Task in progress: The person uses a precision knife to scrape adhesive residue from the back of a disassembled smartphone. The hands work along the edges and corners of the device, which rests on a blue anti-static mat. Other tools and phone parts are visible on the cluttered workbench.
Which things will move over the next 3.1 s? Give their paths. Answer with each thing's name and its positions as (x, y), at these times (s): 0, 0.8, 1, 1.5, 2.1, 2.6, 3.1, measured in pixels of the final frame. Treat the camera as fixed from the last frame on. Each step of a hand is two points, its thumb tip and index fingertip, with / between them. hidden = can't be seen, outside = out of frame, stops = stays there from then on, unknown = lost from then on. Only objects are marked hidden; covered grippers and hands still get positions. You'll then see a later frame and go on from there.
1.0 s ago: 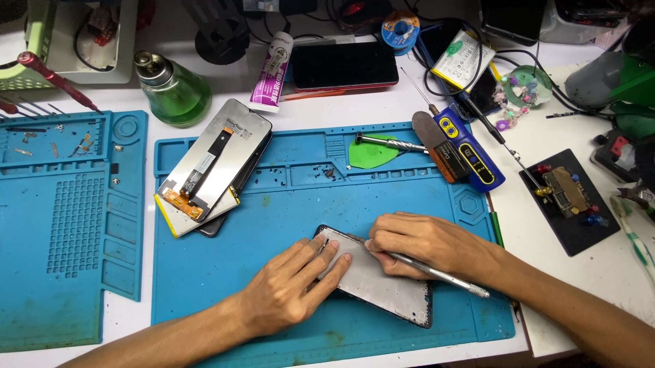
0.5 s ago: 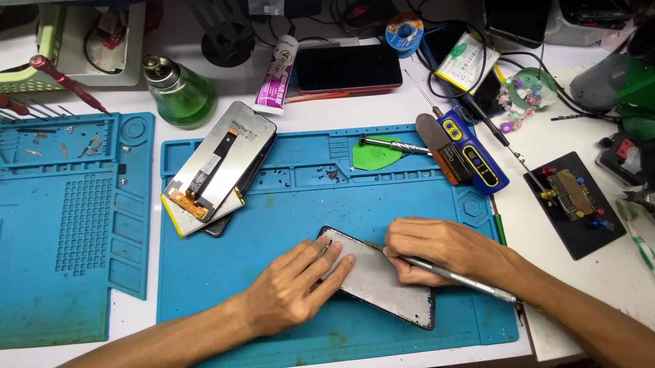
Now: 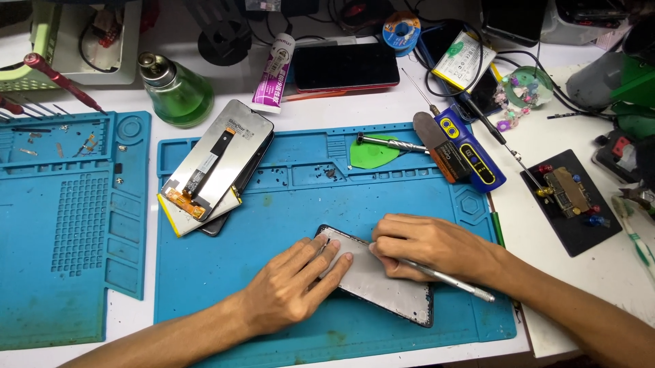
silver precision knife: (432, 273) (442, 267) (447, 270) (431, 264) (438, 250) (419, 269) (413, 270)
left hand: (335, 270)/(348, 259) (335, 271)/(348, 259) (335, 271)/(348, 259) (335, 271)/(350, 259) (336, 270)/(349, 259) (346, 287)/(361, 269) (343, 283)/(359, 267)
right hand: (378, 258)/(390, 260) (389, 257)/(395, 259) (396, 258)/(403, 264) (380, 254)/(381, 253) (386, 241)/(373, 232) (367, 244)/(369, 243) (371, 240)/(380, 236)

